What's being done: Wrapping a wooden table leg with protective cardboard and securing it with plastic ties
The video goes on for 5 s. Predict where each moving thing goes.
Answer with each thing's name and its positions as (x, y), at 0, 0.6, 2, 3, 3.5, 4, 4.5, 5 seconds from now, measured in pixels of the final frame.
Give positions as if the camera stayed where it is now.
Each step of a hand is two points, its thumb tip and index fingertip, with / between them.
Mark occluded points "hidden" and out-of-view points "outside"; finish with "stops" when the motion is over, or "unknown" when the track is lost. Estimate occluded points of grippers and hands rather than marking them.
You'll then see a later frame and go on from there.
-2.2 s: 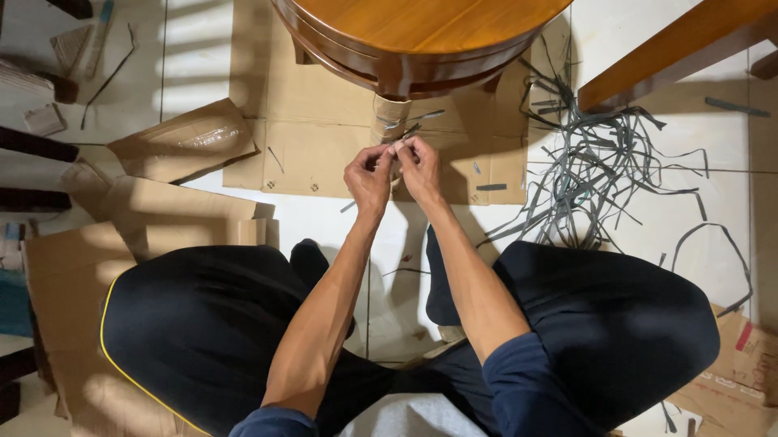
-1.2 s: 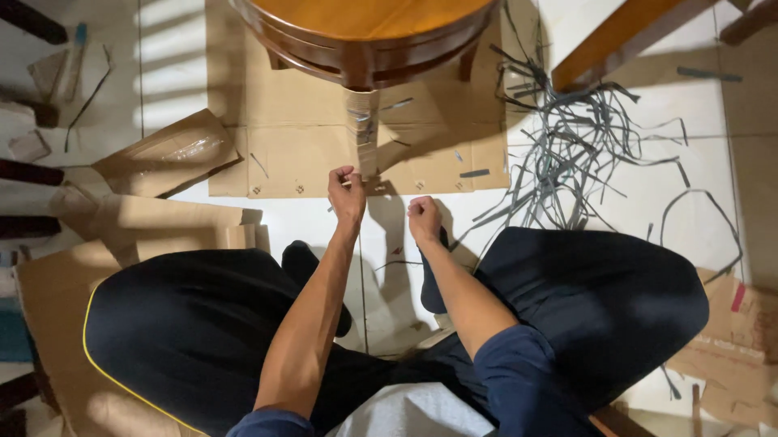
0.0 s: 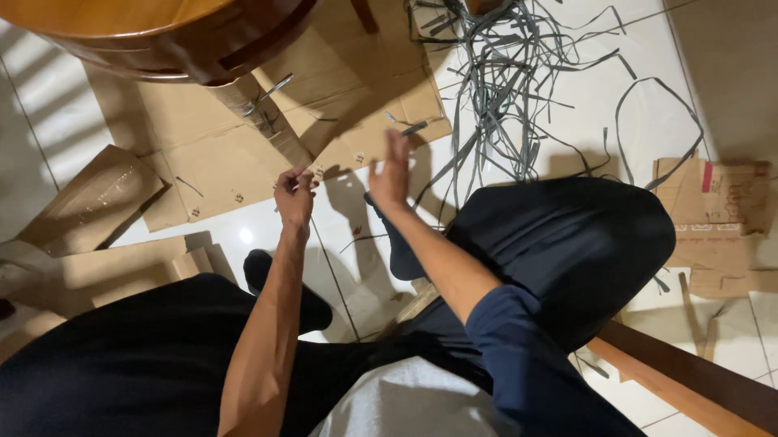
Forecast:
short grey plastic tie: (395, 123) (300, 162) (277, 148) (290, 155) (299, 157) (295, 159) (298, 161) (283, 150)
left hand: (309, 173)/(302, 172) (291, 168)/(300, 171) (273, 147)/(266, 133) (272, 158)/(270, 155) (306, 155)/(307, 153) (305, 167)/(305, 165) (306, 172)/(306, 164) (281, 158)/(285, 154)
right hand: (374, 159)/(387, 129) (308, 162)/(309, 164) (264, 155)/(288, 139) (308, 158)/(310, 163) (313, 188)/(303, 184) (292, 151)/(286, 151) stops

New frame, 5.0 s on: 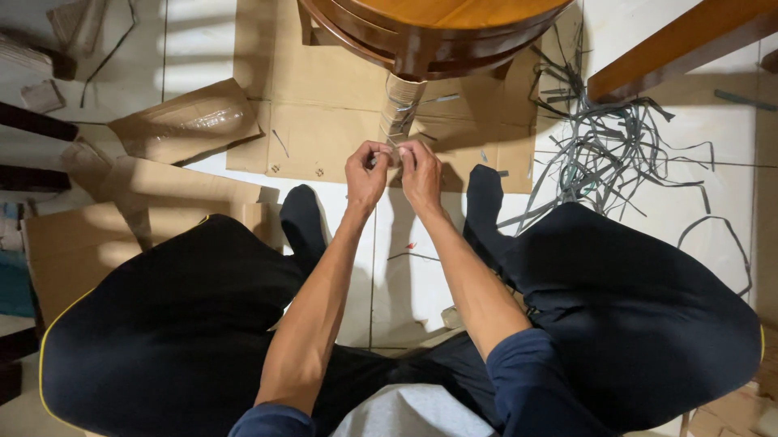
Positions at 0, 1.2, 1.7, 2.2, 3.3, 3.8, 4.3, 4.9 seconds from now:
left hand: (387, 152)/(392, 150) (390, 158)/(390, 147) (381, 148)/(376, 161) (375, 143)/(371, 143) (383, 138)/(385, 137) stops
right hand: (403, 150)/(397, 147) (396, 156)/(391, 154) (400, 152)/(396, 148) (414, 134)/(412, 137) (391, 154)/(390, 153) (397, 143)/(395, 140) (396, 136)/(397, 144) (394, 134)/(398, 141)

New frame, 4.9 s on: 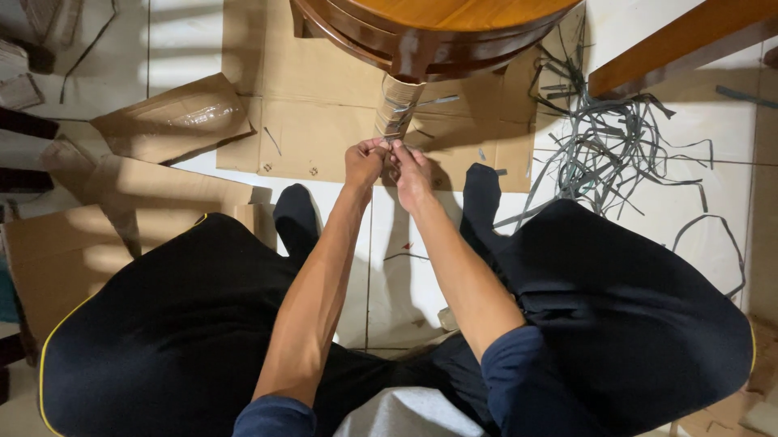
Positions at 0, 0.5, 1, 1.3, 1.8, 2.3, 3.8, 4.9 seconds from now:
left hand: (385, 146)/(385, 141) (381, 143)/(380, 142) (378, 145)/(377, 142) (379, 146)/(378, 142) (362, 140)/(366, 139) (377, 144)/(374, 141) (380, 143)/(375, 141) (382, 143)/(383, 141)
right hand: (392, 137)/(396, 145) (397, 142)/(397, 138) (409, 132)/(416, 130) (416, 131)/(414, 132) (410, 143)/(408, 144) (416, 135)/(416, 135) (385, 152)/(388, 149) (386, 140)/(385, 137)

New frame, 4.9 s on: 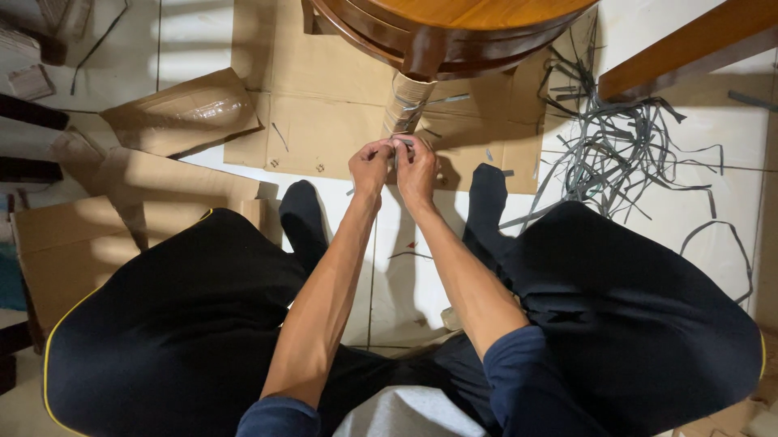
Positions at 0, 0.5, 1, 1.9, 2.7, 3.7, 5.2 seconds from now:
left hand: (390, 144)/(391, 142) (389, 144)/(389, 134) (389, 142)/(388, 139) (383, 143)/(384, 141) (385, 143)/(384, 143) (382, 144)/(382, 142) (371, 138)/(372, 139)
right hand: (395, 142)/(394, 139) (396, 145)/(391, 138) (398, 150)/(394, 139) (386, 144)/(398, 146) (404, 146)/(400, 141) (390, 162)/(400, 154) (420, 146)/(416, 148)

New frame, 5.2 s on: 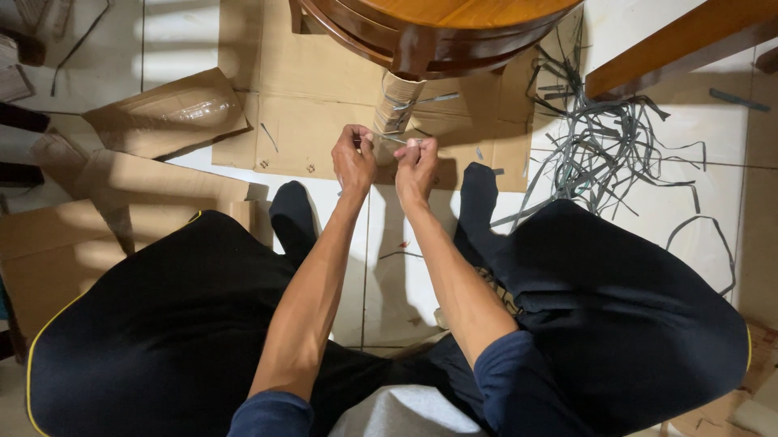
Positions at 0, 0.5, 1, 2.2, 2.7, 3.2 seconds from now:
left hand: (367, 135)/(368, 135) (362, 157)/(358, 153) (356, 196)/(354, 192) (379, 179)/(379, 177) (387, 176)/(398, 177) (388, 197)/(393, 198)
right hand: (415, 142)/(411, 145) (411, 183)/(407, 187) (449, 181)/(449, 174) (503, 171)/(522, 152) (382, 232)/(380, 213) (396, 169)/(387, 167)

